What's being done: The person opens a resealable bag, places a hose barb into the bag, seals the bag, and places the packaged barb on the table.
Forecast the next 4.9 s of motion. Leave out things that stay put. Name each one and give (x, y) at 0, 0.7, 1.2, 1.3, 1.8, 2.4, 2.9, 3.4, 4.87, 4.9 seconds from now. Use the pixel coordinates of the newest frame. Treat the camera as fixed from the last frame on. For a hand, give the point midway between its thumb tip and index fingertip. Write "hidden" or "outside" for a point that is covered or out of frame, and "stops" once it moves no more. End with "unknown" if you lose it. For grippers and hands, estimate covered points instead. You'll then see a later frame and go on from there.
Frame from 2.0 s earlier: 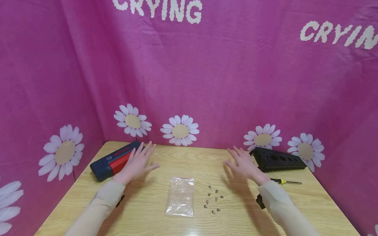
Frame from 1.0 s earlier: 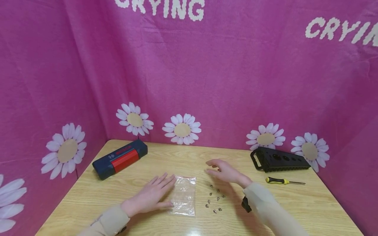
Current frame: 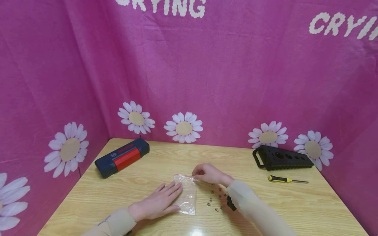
right hand: (196, 174) (196, 177) (194, 177) (194, 177) (193, 179) (195, 186) stops

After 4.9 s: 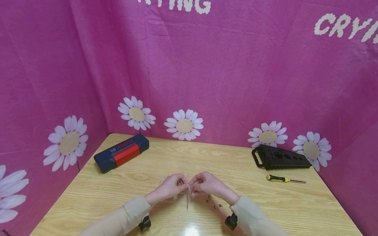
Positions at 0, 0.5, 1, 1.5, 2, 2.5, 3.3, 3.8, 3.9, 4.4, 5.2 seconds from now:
clear resealable plastic bag: (184, 194) (184, 194) (183, 195) (182, 192) (185, 190) (186, 187) stops
left hand: (191, 183) (192, 181) (191, 186) (190, 184) (188, 182) (182, 181) (187, 172) (192, 180) (193, 182) (192, 182) (193, 187)
right hand: (194, 184) (193, 183) (192, 183) (193, 182) (197, 180) (202, 180) (201, 178) (199, 178) (199, 178) (200, 179) (204, 180)

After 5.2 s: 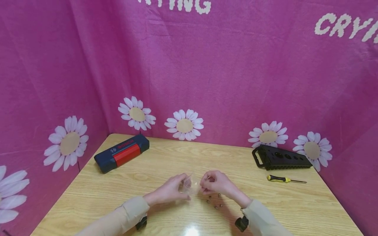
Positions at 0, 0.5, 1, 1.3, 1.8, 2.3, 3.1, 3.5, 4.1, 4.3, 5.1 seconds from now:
small metal hose barb: hidden (220, 187) (219, 187) (217, 183) (205, 182) (190, 185) hidden hidden hidden hidden hidden
small metal hose barb: hidden (224, 192) (224, 192) (224, 192) (224, 192) (224, 192) (224, 193) (224, 192) (221, 189) (217, 186) (188, 188)
right hand: (204, 180) (222, 180) (220, 184) (219, 181) (207, 179) (195, 180) (225, 189) (225, 190) (223, 186) (219, 184) (193, 185)

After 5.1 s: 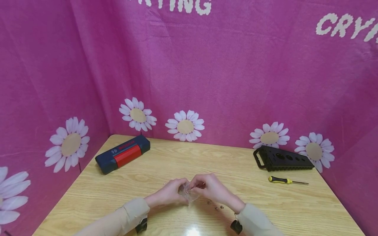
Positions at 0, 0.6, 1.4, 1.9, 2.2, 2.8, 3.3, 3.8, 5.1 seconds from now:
small metal hose barb: (213, 184) (213, 184) (213, 183) (213, 182) (209, 182) (194, 188) hidden hidden hidden
right hand: (193, 186) (213, 175) (215, 181) (215, 179) (212, 179) (198, 185) (200, 182) (220, 185) (218, 188)

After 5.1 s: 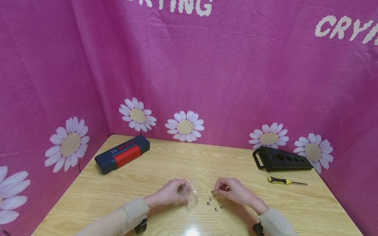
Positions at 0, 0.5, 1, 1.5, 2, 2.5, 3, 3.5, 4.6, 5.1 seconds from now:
small metal hose barb: (214, 192) (199, 187) (188, 189) hidden hidden hidden hidden hidden hidden hidden
right hand: (217, 188) (202, 183) (194, 185) (210, 182) (214, 188) (213, 188) (214, 188) (211, 185) (205, 183) (219, 194)

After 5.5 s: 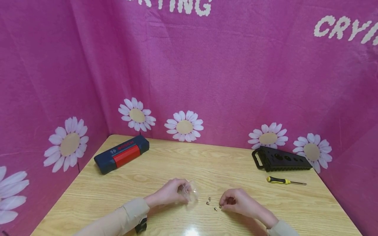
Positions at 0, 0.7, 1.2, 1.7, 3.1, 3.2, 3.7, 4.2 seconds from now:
small metal hose barb: (220, 206) (218, 203) (207, 190) (191, 187) hidden hidden hidden hidden
small metal hose barb: (210, 199) (210, 199) (210, 199) hidden (209, 198) (209, 198) (208, 193) (198, 186)
right hand: (222, 203) (220, 198) (209, 188) (196, 185) (211, 195) (211, 195) (211, 190) (201, 183)

